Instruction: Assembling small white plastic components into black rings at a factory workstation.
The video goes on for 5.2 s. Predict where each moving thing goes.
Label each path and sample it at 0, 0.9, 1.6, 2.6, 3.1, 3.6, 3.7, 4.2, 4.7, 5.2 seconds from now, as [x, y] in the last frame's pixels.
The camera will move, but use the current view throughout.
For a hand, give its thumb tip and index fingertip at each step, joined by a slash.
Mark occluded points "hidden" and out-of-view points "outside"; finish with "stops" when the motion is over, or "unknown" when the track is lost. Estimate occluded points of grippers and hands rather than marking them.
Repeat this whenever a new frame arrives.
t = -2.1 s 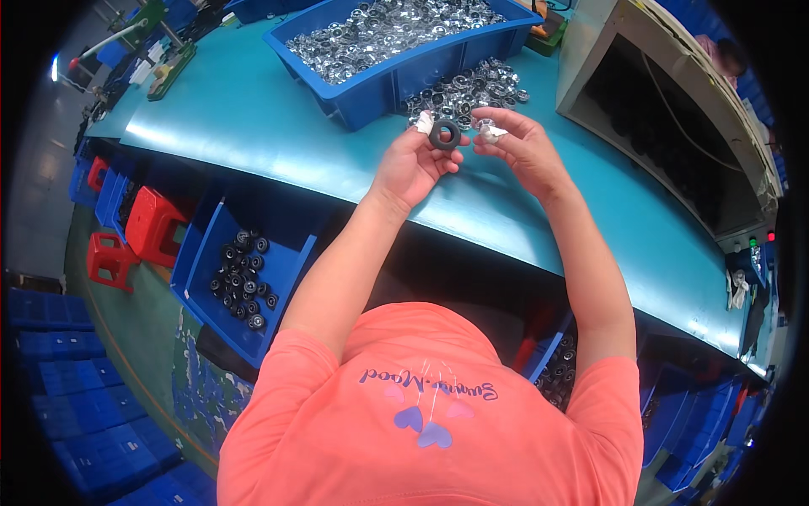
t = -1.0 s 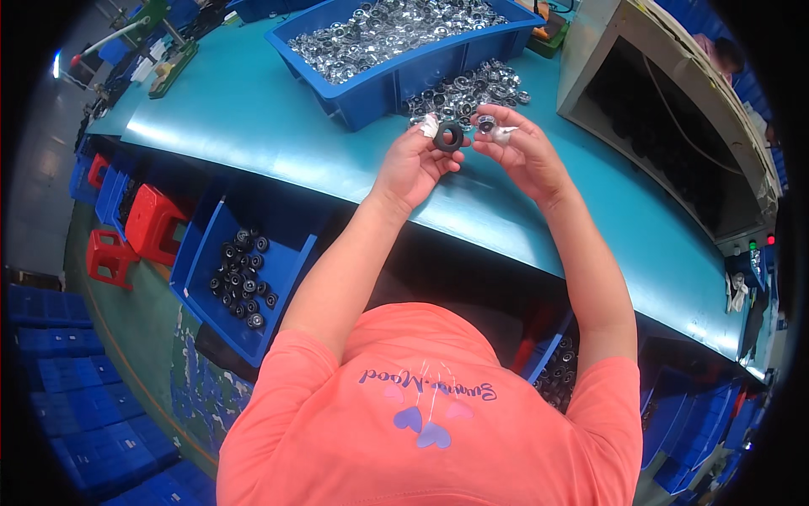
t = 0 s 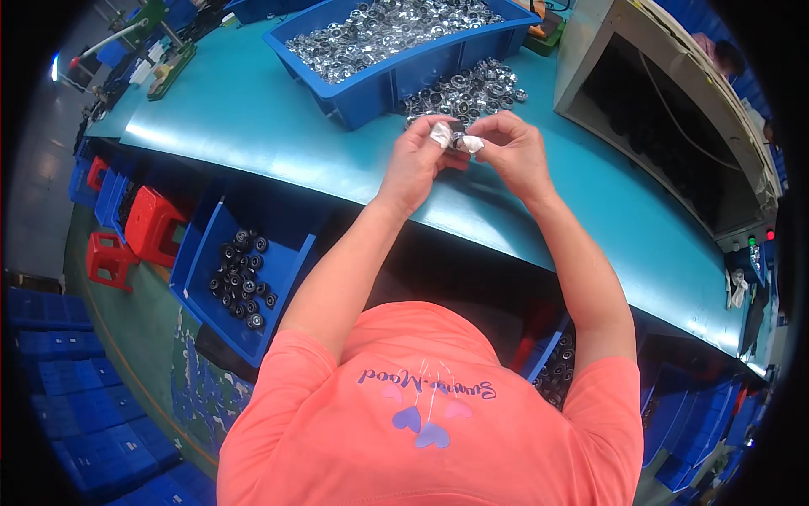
black rubber ring: [453, 137] [449, 136] [450, 136] [441, 137] [445, 131] [435, 141] [438, 139] [451, 145] stops
shiny metal hub: [458, 139] [452, 140] [451, 140] [441, 140] hidden hidden hidden [452, 145] stops
left hand: [447, 128]/[456, 124] [457, 141]/[459, 127] [457, 140]/[463, 127] [445, 140]/[451, 126] [443, 136]/[451, 124] [437, 138]/[442, 123] [441, 143]/[445, 124] [459, 164]/[454, 123] [455, 164]/[453, 126] [453, 163]/[451, 127]
right hand: [466, 144]/[469, 137] [466, 141]/[458, 131] [468, 142]/[462, 133] [460, 142]/[454, 134] [462, 142]/[456, 132] [456, 151]/[447, 139] [458, 149]/[448, 136] stops

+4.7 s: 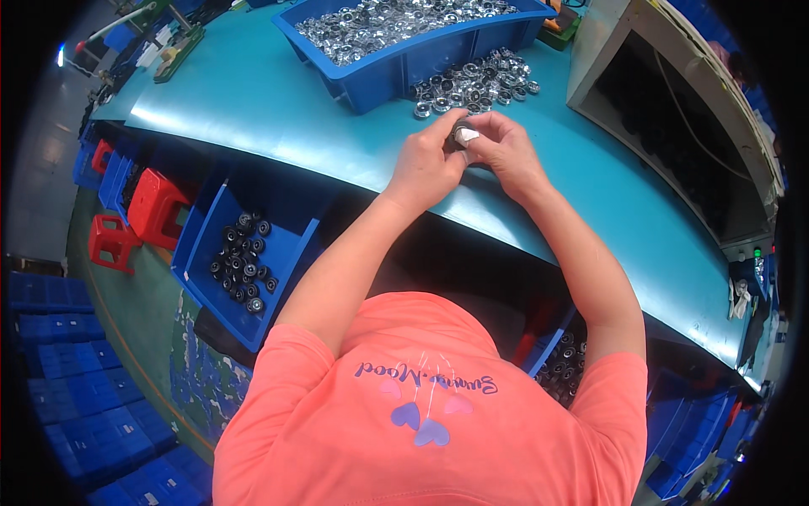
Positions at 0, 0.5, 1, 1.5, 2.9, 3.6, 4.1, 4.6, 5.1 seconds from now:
black rubber ring: hidden hidden hidden hidden [552, 109] [450, 125] [454, 128] [439, 125] [439, 125]
shiny metal hub: hidden hidden hidden hidden hidden hidden [512, 114] [498, 101] [481, 107]
left hand: [465, 153]/[465, 114] [462, 151]/[462, 114] [471, 153]/[465, 118] [472, 160]/[470, 125] [461, 148]/[475, 139] [429, 114]/[456, 106] [427, 116]/[448, 113] [415, 113]/[445, 116] [418, 114]/[445, 110]
right hand: [463, 137]/[462, 125] [462, 138]/[464, 127] [476, 126]/[462, 124] [475, 126]/[464, 136] [557, 125]/[567, 107] [497, 117]/[500, 94] [502, 119]/[504, 108] [502, 112]/[494, 92] [490, 120]/[477, 92]

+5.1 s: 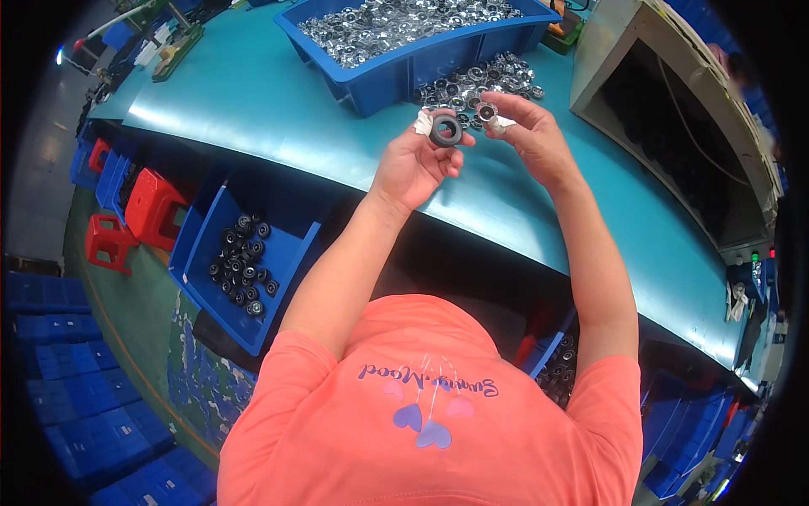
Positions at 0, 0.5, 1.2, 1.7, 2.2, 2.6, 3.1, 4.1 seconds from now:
left hand: [423, 119]/[451, 115] [418, 114]/[453, 115] stops

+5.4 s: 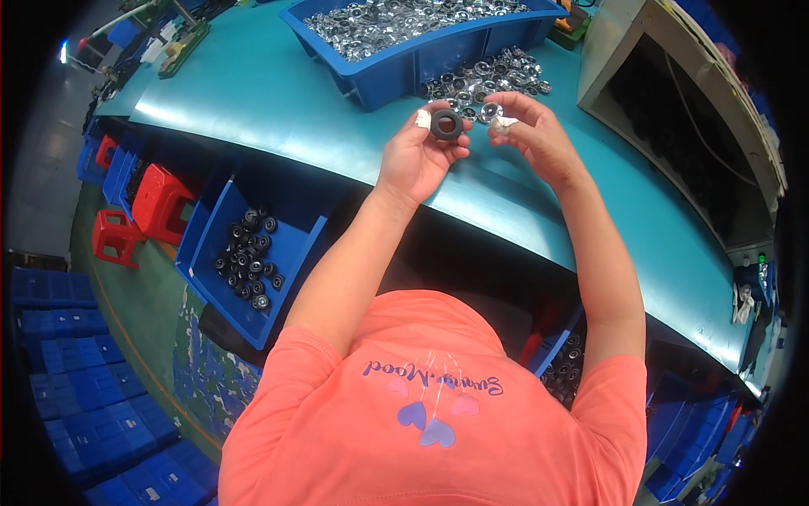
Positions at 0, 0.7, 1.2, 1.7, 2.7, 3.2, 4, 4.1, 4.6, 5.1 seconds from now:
shiny metal hub: [490, 113] [491, 113] [490, 113] [492, 113] [480, 120] [481, 120] [487, 112] [488, 111] [480, 131] [482, 134]
left hand: [424, 118]/[444, 106] [421, 111]/[443, 106] [424, 106]/[451, 114] [418, 106]/[450, 113] [419, 107]/[444, 112] [427, 111]/[448, 113] [435, 115]/[451, 112] [434, 116]/[450, 112] [434, 113]/[448, 111] [447, 119]/[458, 117]
right hand: [500, 127]/[485, 103] [500, 128]/[484, 105] [501, 129]/[485, 104] [500, 127]/[485, 104] [486, 141]/[478, 111] [485, 136]/[479, 111] [482, 129]/[484, 103] [484, 128]/[485, 101] [475, 142]/[466, 117] [463, 145]/[465, 133]

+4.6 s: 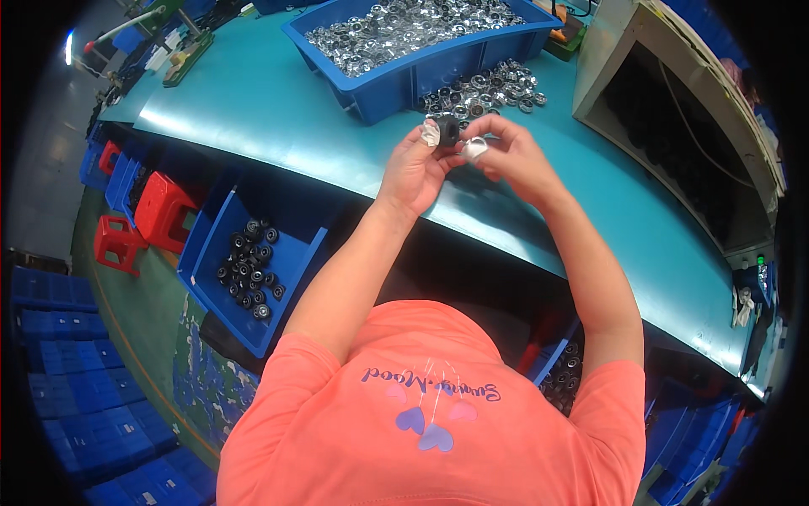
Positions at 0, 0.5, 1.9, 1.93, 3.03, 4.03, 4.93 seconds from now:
black rubber ring: [447, 132] [455, 135] [459, 139] [459, 139] [449, 133] [449, 131] [470, 140]
shiny metal hub: [475, 144] [477, 147] [468, 141] [467, 141] [450, 137] [450, 135] hidden
left hand: [431, 127]/[444, 125] [443, 133]/[454, 130] [446, 133]/[461, 125] [449, 135]/[463, 126] [454, 136]/[459, 122] [453, 131]/[460, 120] [487, 173]/[471, 121]

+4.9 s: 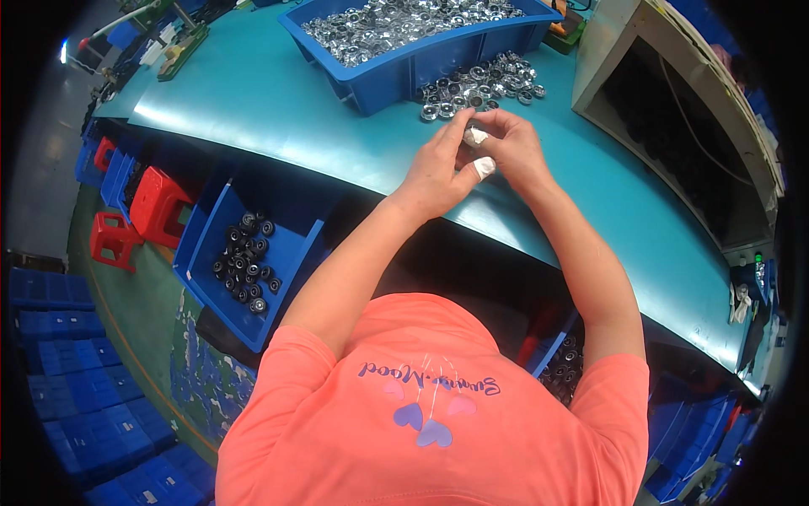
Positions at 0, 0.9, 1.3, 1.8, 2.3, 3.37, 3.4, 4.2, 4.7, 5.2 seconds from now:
black rubber ring: [469, 132] [467, 138] [458, 133] [398, 134] hidden hidden hidden hidden hidden hidden
shiny metal hub: hidden hidden [460, 132] [399, 132] hidden hidden hidden hidden hidden hidden
left hand: [486, 165]/[470, 112] [469, 163]/[477, 123] [468, 152]/[466, 117] [412, 147]/[395, 122] [267, 201]/[240, 166] [485, 136]/[476, 94] [485, 137]/[477, 94] [491, 153]/[488, 103] [467, 142]/[492, 107] [457, 130]/[483, 95]
right hand: [468, 136]/[468, 122] [475, 135]/[468, 124] [481, 134]/[464, 120] [485, 125]/[472, 114] [504, 115]/[493, 98] [607, 92]/[613, 79] [607, 91]/[613, 79] [608, 91]/[615, 76] [607, 91]/[610, 78] [646, 116]/[648, 109]

